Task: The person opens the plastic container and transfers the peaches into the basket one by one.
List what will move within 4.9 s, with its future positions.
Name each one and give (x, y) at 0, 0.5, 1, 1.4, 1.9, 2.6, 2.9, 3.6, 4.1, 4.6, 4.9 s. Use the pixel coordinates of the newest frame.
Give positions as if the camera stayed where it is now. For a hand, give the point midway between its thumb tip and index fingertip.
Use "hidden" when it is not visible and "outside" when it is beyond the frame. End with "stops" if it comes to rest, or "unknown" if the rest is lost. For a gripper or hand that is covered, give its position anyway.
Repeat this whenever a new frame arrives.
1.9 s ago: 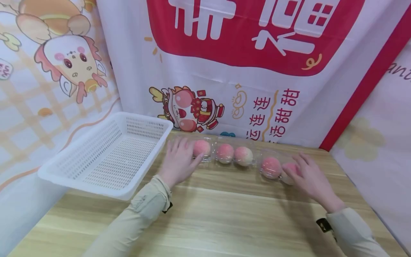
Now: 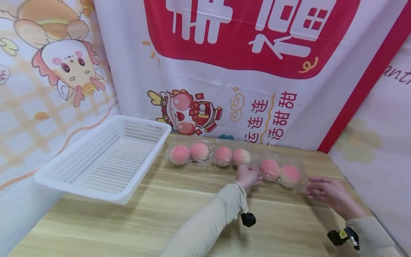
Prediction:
clear plastic clamshell container: (281, 173) (282, 174) (287, 172) (287, 170) (280, 173) (268, 178) (257, 182) (226, 187) (218, 191) stops
pink peach: (270, 170) (272, 171) (277, 169) (275, 167) (268, 171) (254, 175) (243, 180) (213, 187) (205, 191) stops
pink peach: (290, 176) (292, 178) (297, 175) (297, 173) (292, 176) (279, 181) (269, 185) (238, 188) (230, 193) stops
left hand: (254, 169) (260, 174) (264, 173) (262, 171) (254, 175) (241, 179) (230, 186) (199, 192) (193, 197) stops
right hand: (306, 183) (306, 184) (311, 182) (312, 180) (306, 184) (294, 188) (283, 190) (252, 194) (243, 198) stops

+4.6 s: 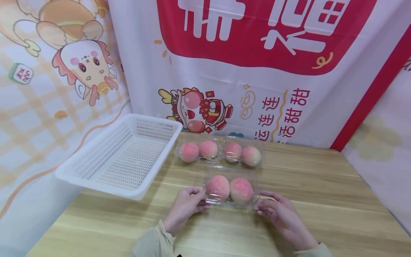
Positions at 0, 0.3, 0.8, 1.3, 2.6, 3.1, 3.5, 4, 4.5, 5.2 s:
left hand: (204, 193) (204, 193) (215, 187) (227, 189) (228, 190) (221, 195) (222, 195) (222, 195) (222, 196) (228, 193)
right hand: (256, 196) (256, 196) (261, 204) (255, 204) (241, 205) (240, 203) stops

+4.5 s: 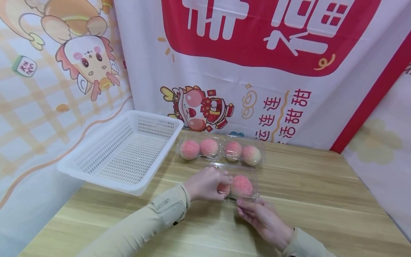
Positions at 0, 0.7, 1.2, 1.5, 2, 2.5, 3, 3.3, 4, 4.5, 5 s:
left hand: (221, 193) (227, 190) (225, 191) (224, 191) (225, 188) (226, 184) (227, 183) (230, 178) (232, 162) (230, 150) (227, 141)
right hand: (236, 200) (237, 200) (236, 201) (236, 201) (237, 204) (241, 203) (250, 201) stops

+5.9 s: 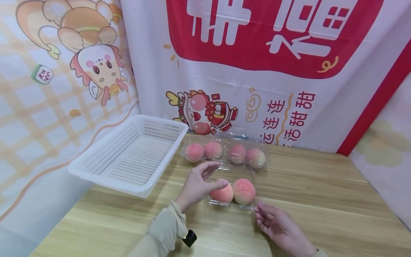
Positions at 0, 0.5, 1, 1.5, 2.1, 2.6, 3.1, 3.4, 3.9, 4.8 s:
left hand: (221, 173) (219, 178) (222, 182) (223, 186) (226, 188) (225, 189) (225, 190) (227, 191) (227, 191) (226, 183)

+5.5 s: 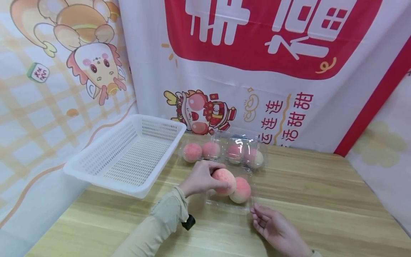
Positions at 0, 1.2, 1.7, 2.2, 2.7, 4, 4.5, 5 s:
pink peach: (223, 182) (200, 108) (159, 115) (137, 145) (139, 146) (135, 166) stops
left hand: (225, 175) (196, 99) (158, 108) (138, 137) (138, 138) (153, 138) (179, 133) (209, 160)

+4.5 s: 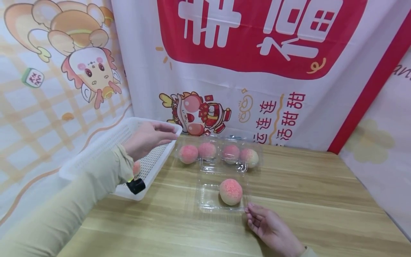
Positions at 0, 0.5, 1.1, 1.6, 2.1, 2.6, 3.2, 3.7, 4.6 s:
pink peach: (231, 192) (231, 192) (231, 192) (232, 192) (232, 192) (233, 192) (233, 192) (234, 193) (233, 180)
left hand: (173, 134) (203, 160) (227, 181) (225, 184) (225, 184) (228, 186) (229, 188) (230, 190) (229, 177)

